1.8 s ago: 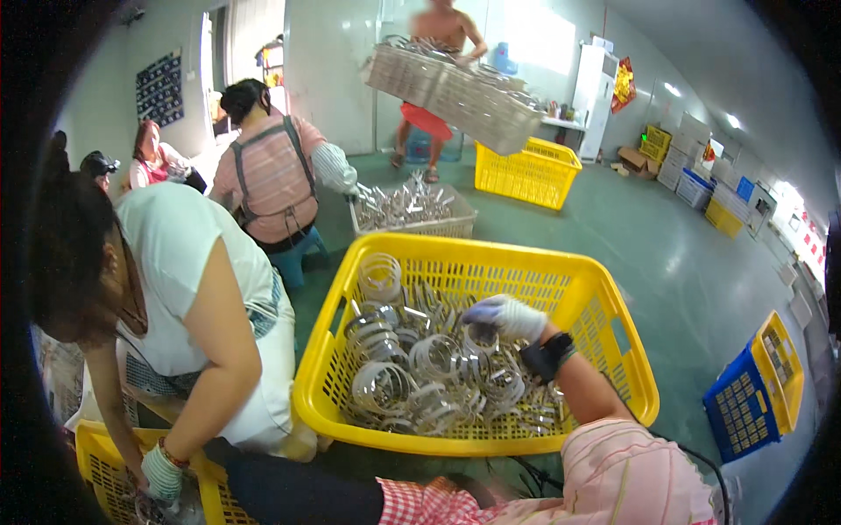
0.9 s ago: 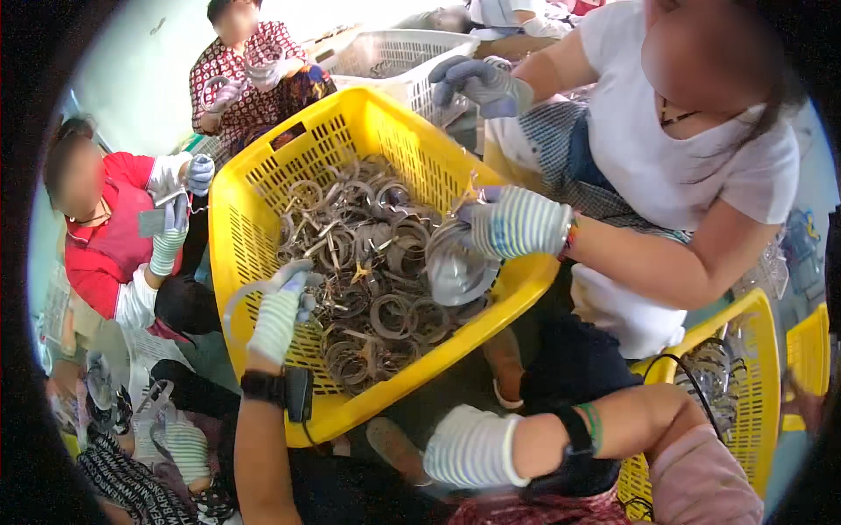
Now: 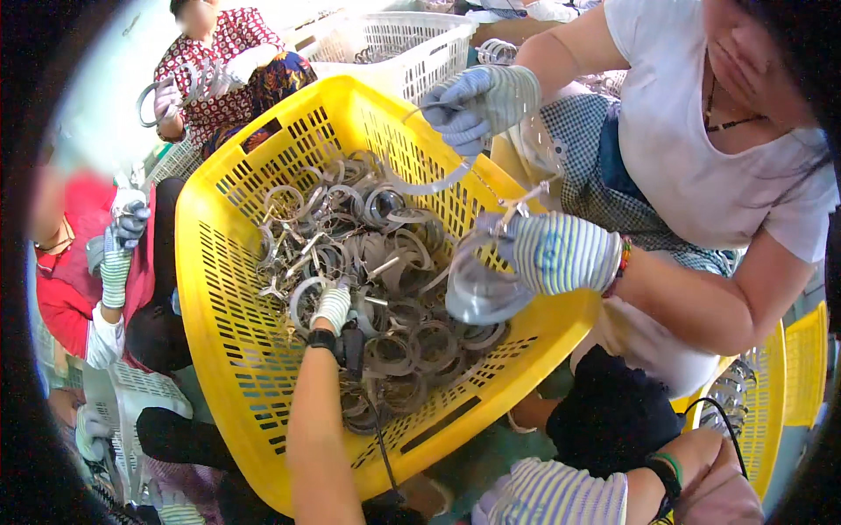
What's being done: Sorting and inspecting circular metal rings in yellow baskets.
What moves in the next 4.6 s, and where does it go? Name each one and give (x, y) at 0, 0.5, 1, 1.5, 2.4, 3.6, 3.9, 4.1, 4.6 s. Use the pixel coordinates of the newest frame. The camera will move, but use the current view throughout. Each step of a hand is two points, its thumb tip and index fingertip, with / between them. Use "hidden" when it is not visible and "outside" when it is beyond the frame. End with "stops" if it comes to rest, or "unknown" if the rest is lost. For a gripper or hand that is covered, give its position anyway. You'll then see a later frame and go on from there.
bunch of grey metal rings: (310, 301) (260, 318) (253, 304) (361, 294) (379, 295) (341, 450) (331, 510) (337, 500) (309, 457)
metal wire ring rack with handle: hidden (382, 341) (392, 302) (417, 261) (409, 272) (440, 395) (468, 386) (473, 395) (508, 378)
left hand: (351, 298)/(343, 292) (322, 301)/(336, 324) (304, 278)/(316, 275) (388, 322)/(398, 308) (390, 322)/(392, 317) (407, 459)/(406, 439) outside/(310, 464) outside/(329, 468) (393, 479)/(382, 471)
right hand: (487, 523)/(496, 514) (455, 386)/(449, 341) (455, 335)/(465, 315) (466, 311)/(459, 283) (466, 327)/(455, 289) (432, 441)/(391, 414) (464, 429)/(437, 406) (456, 445)/(435, 395) (479, 425)/(456, 397)

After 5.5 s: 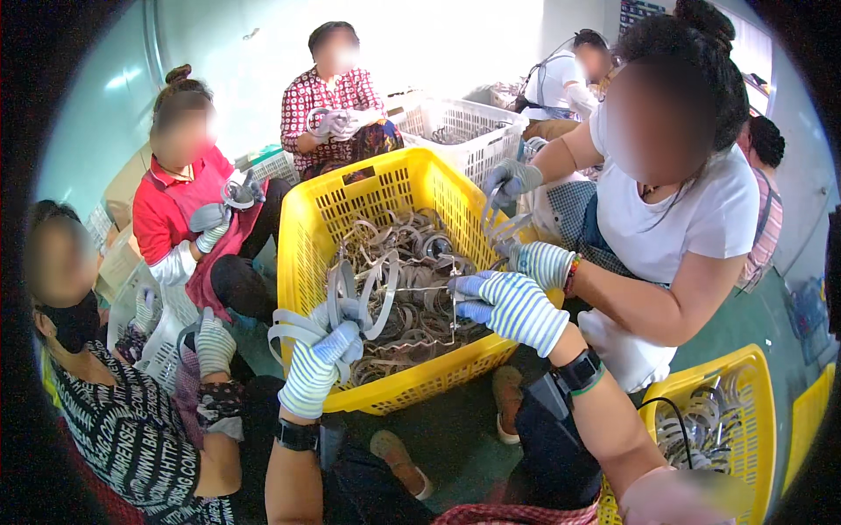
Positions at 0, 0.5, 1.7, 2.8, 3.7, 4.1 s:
bunch of grey metal rings: (328, 310) (335, 322) stops
metal wire ring rack with handle: (427, 291) (435, 267) (422, 286) (420, 295) stops
left hand: (351, 325)/(355, 315) (374, 335)/(373, 306) (395, 327)/(351, 273) (400, 340)/(371, 302) (398, 334)/(379, 303) (399, 328)/(367, 286)
right hand: (463, 309)/(457, 286) (463, 289)/(466, 270) (449, 300)/(432, 333) (433, 315)/(427, 340) (436, 316)/(424, 342) (443, 301)/(420, 332)

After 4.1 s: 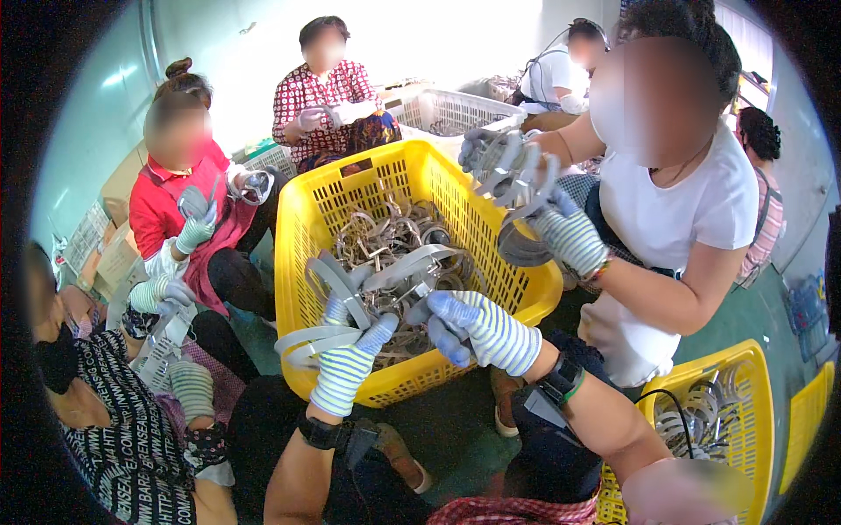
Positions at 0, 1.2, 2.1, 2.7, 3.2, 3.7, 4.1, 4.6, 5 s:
bunch of grey metal rings: (327, 315) (350, 347) (299, 315) (304, 321) (315, 322) (313, 321) (322, 323) (321, 328) (310, 334)
metal wire ring rack with handle: (411, 282) (447, 289) (414, 290) (420, 288) (424, 270) (415, 280) (414, 276) stops
left hand: (393, 319)/(360, 276) (425, 360)/(421, 348) (321, 295)/(335, 285) (359, 311)/(363, 291) (371, 320)/(375, 292) (359, 304)/(355, 283) (378, 312)/(373, 292) (385, 317)/(376, 293) (364, 308)/(348, 279)
right hand: (438, 290)/(414, 323) (432, 322)/(412, 301) (452, 314)/(453, 293) (461, 303)/(459, 286) (463, 287)/(467, 268) (452, 290)/(455, 325) (448, 282)/(435, 313) (437, 292)/(437, 297) (443, 287)/(442, 302)

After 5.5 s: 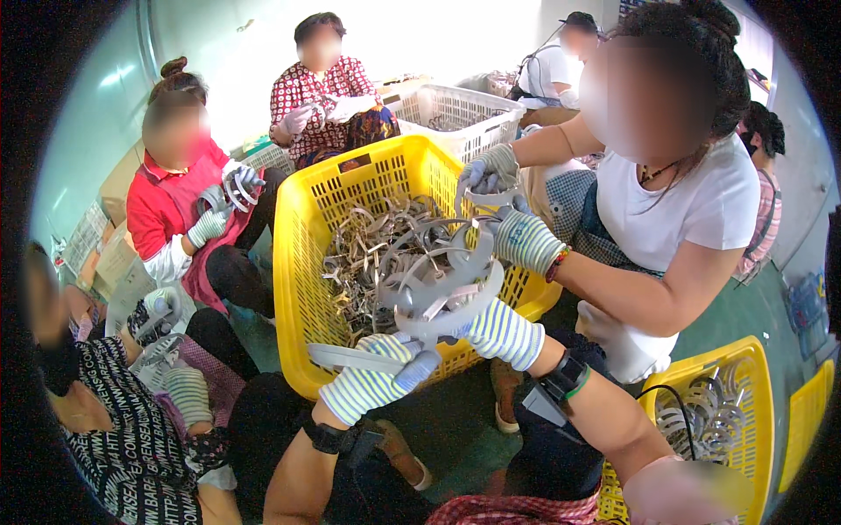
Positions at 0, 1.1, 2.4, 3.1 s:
bunch of grey metal rings: (355, 357) (287, 343) (304, 354) (310, 355)
metal wire ring rack with handle: (444, 282) (412, 289) (417, 270) (418, 269)
left hand: (424, 362)/(418, 355) (336, 294)/(343, 278) (366, 315)/(361, 278) (365, 313)/(363, 287)
right hand: (438, 324)/(424, 312) (454, 305)/(450, 280) (468, 288)/(461, 270) (471, 280)/(467, 269)

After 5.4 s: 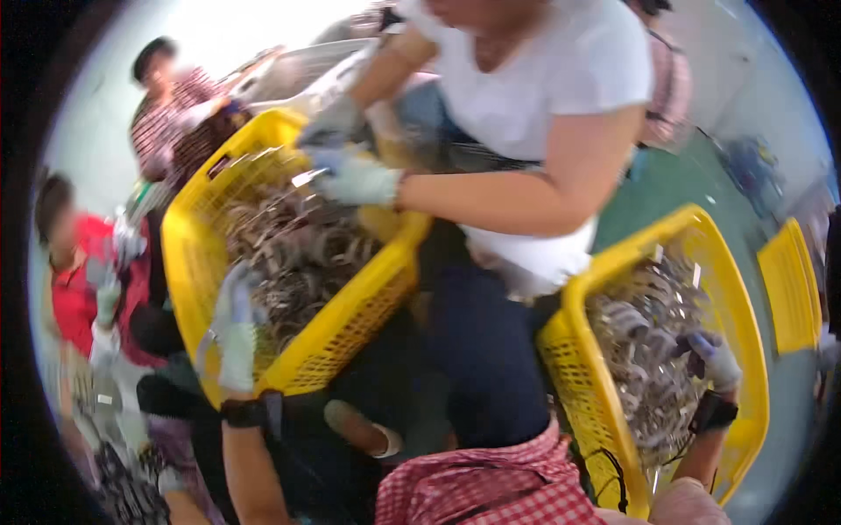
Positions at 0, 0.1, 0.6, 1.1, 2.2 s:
bunch of grey metal rings: (221, 322) (199, 341) (188, 314) (249, 304) (217, 245)
metal wire ring rack with handle: (664, 352) (639, 340) hidden hidden hidden
left hand: (235, 286)/(241, 271) (212, 292)/(224, 275) (209, 282)/(215, 278) (267, 280)/(273, 281) (256, 227)/(266, 220)
right hand: (686, 346)/(677, 353) (661, 332)/(645, 335) (325, 384)/(334, 371) (317, 367)/(328, 361) (319, 256)/(325, 248)

